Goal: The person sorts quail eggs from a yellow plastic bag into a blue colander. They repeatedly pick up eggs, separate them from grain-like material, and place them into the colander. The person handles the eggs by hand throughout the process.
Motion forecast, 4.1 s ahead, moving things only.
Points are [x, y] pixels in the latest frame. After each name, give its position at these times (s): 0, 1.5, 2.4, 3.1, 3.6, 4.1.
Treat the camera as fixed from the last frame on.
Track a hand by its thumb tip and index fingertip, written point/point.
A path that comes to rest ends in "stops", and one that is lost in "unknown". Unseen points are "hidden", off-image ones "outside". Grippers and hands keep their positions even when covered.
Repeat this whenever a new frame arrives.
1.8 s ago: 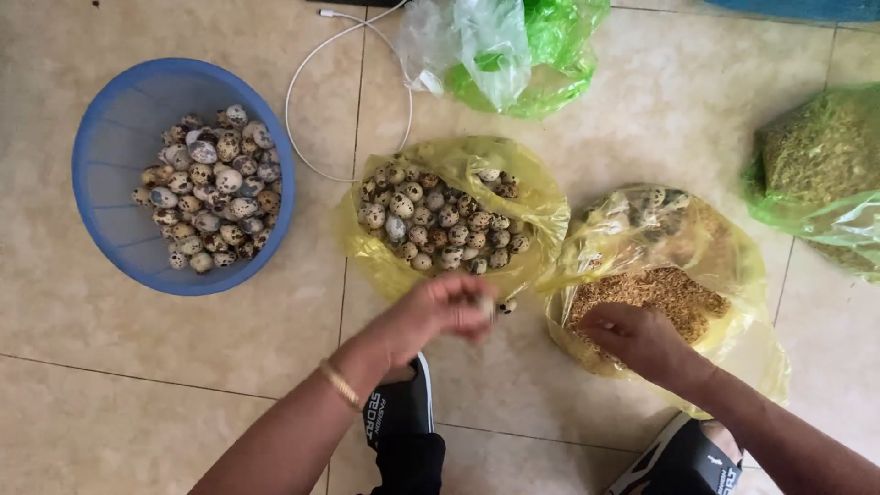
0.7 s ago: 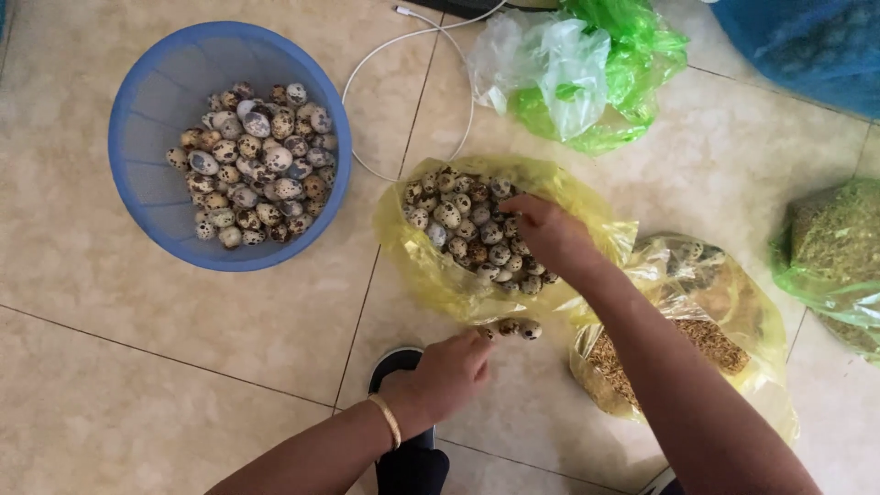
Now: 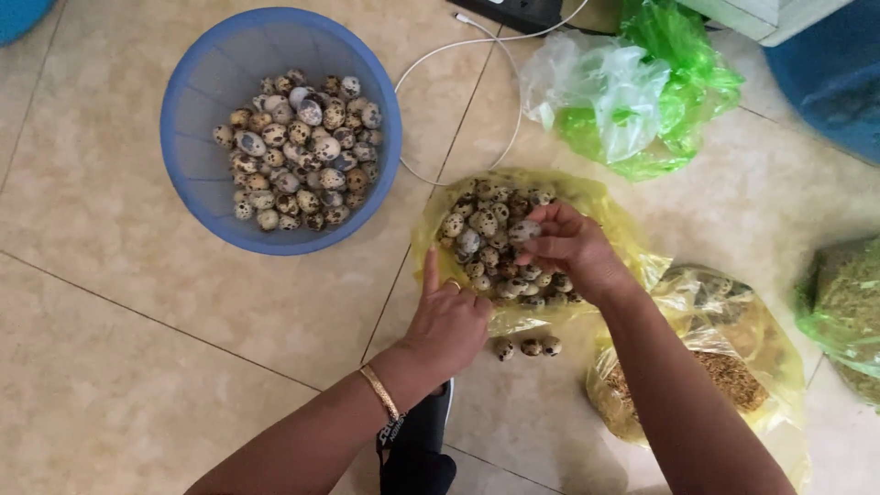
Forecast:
cream quail egg: hidden hidden [497, 265] [487, 284] hidden hidden
pale speckled quail egg: hidden hidden [535, 240] [537, 322] [539, 373] hidden
left hand: [486, 316]/[479, 310] [462, 325]/[461, 316] [497, 279]/[492, 261] [485, 304]/[492, 292] [458, 312]/[447, 310] [458, 308]/[447, 305]
right hand: [528, 247]/[532, 220] [489, 249]/[508, 230] [533, 241]/[538, 237] [510, 323]/[496, 309] [560, 392]/[537, 381] [533, 323]/[517, 318]

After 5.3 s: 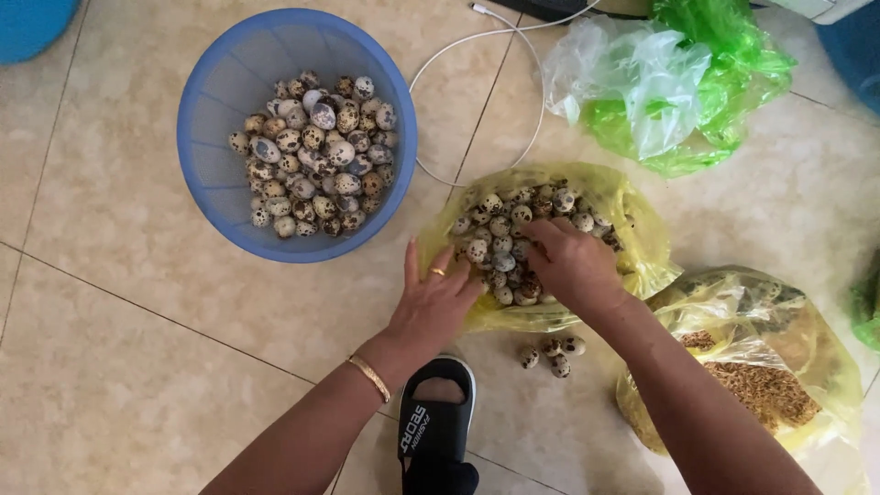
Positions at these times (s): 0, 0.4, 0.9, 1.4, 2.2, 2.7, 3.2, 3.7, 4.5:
yellow plastic bag of quail eggs: [547, 247] [543, 245] [543, 245] [548, 228] [551, 242] [555, 245] [546, 242] [543, 245] [552, 239]
white spotted quail egg: hidden hidden hidden hidden hidden hidden hidden [545, 225] [564, 223]
left hand: [463, 297]/[476, 282] [453, 295]/[458, 288] [434, 278]/[437, 262] [475, 236]/[486, 196] [482, 243]/[482, 220] [489, 252]/[483, 226] [501, 245]/[508, 223] [491, 244]/[489, 226] [477, 233]/[474, 216]
right hand: [528, 244]/[524, 228] [488, 270]/[470, 261] [496, 296]/[472, 281] [582, 176]/[556, 144] [583, 230]/[580, 203] [585, 231]/[580, 205] [553, 224]/[543, 216] [557, 218]/[539, 206] [559, 234]/[559, 209]

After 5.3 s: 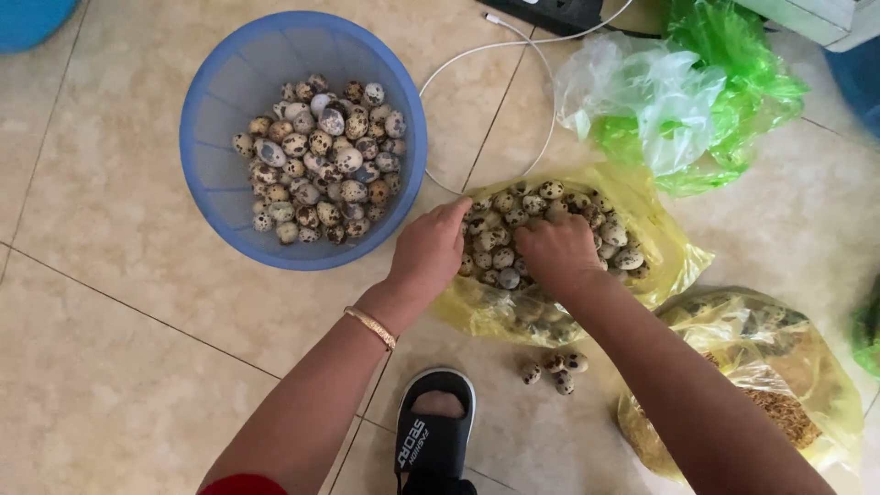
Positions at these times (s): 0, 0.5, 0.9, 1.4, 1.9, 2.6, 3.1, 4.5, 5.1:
brown speckled quail egg: hidden [561, 328] [600, 335] [617, 375] stops
left hand: [456, 227]/[465, 199] [446, 230]/[463, 188] [498, 227]/[512, 196] [596, 357]/[592, 354] [564, 349]/[563, 332] [556, 349]/[552, 334] [561, 296]/[571, 284] [511, 237]/[508, 225] [524, 230]/[538, 188]
right hand: [530, 250]/[524, 236] [554, 337]/[566, 330] [607, 357]/[603, 338] [593, 239]/[563, 221] [557, 241]/[548, 208] [563, 224]/[564, 193] [608, 259]/[615, 249] [583, 261]/[585, 242] [607, 253]/[608, 246]

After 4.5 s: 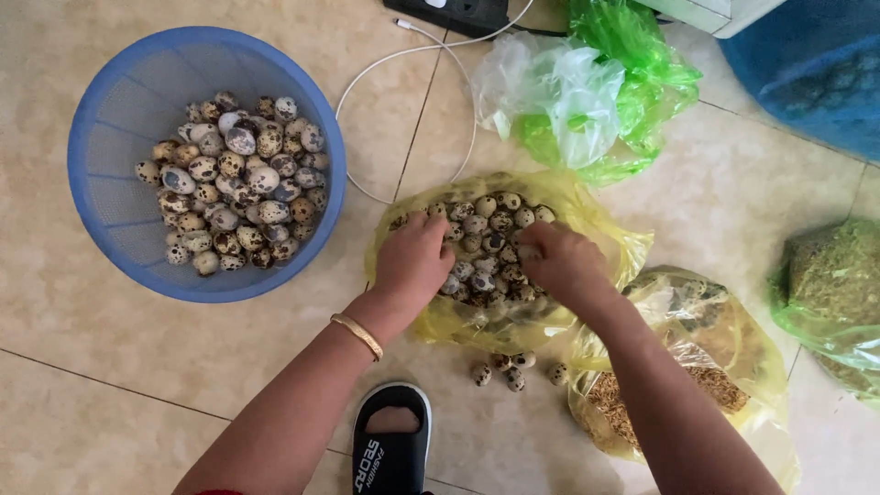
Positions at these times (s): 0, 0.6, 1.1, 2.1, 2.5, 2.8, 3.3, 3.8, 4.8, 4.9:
left hand: [447, 245]/[443, 233] [456, 238]/[466, 194] [495, 265]/[509, 237] [534, 355]/[545, 352] [551, 340]/[558, 346] [555, 337]/[561, 343] [553, 340]/[560, 344] [538, 367]/[546, 365] [547, 380]/[534, 362] [548, 390]/[532, 369]
right hand: [521, 261]/[522, 242] [541, 251]/[542, 243] [569, 231]/[545, 203] [556, 265]/[551, 238] [588, 267]/[578, 250] [604, 244]/[588, 230] [595, 251]/[589, 260] [594, 292]/[593, 290] [548, 259]/[544, 241] [536, 287]/[531, 270]

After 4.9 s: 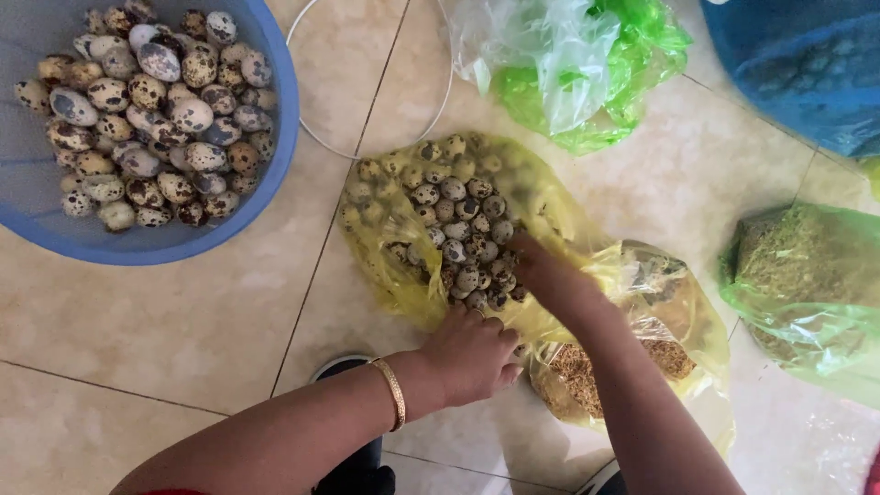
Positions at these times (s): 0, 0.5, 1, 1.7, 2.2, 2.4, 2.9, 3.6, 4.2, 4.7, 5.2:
yellow plastic bag of quail eggs: [470, 231] [467, 234] [463, 234] [471, 241] [470, 244] [470, 250] [482, 253] [472, 255] stops
speckled quail egg: hidden [512, 266] [507, 261] [482, 357] stops
beige quail egg: hidden hidden hidden hidden hidden hidden hidden hidden hidden [476, 255] [510, 237]
left hand: [518, 371]/[501, 349] [509, 371]/[496, 352] [499, 367]/[495, 354] [459, 348]/[470, 341] [481, 349]/[478, 343] [470, 347]/[471, 340] [452, 366]/[471, 352] [456, 374]/[454, 376] [446, 366]/[448, 371] [448, 365]/[450, 368] [451, 359]/[454, 361]
right hand: [509, 264]/[504, 245] [517, 281]/[505, 249] [516, 261]/[503, 246] [510, 392]/[493, 377] [606, 318]/[586, 319] [540, 304]/[515, 306] [584, 330]/[579, 322] [554, 338]/[541, 338] [510, 288]/[484, 284] [479, 271]/[475, 244] [517, 250]/[520, 229]

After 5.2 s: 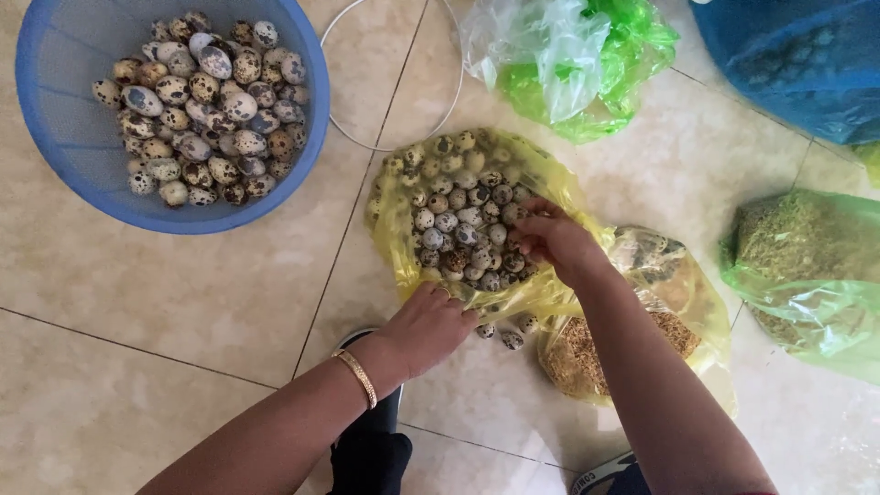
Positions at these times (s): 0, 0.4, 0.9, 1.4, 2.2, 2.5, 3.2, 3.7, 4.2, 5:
pale speckled quail egg: hidden hidden hidden hidden [475, 276] [469, 279] [471, 346] stops
left hand: [460, 323]/[462, 326] [458, 325]/[459, 329] [464, 338]/[458, 330] [466, 343]/[458, 328] [460, 332]/[458, 341] [459, 335]/[457, 342] [445, 323]/[451, 340] [472, 279]/[480, 273] [435, 225]/[441, 212] [450, 232]/[455, 214]
right hand: [519, 224]/[522, 207] [523, 228]/[512, 217] [512, 287]/[518, 269] [494, 248]/[474, 227] [490, 285]/[493, 285] [470, 294]/[485, 286] [478, 357]/[474, 344] [517, 295]/[511, 283] [509, 247]/[505, 237] [543, 409]/[550, 403]

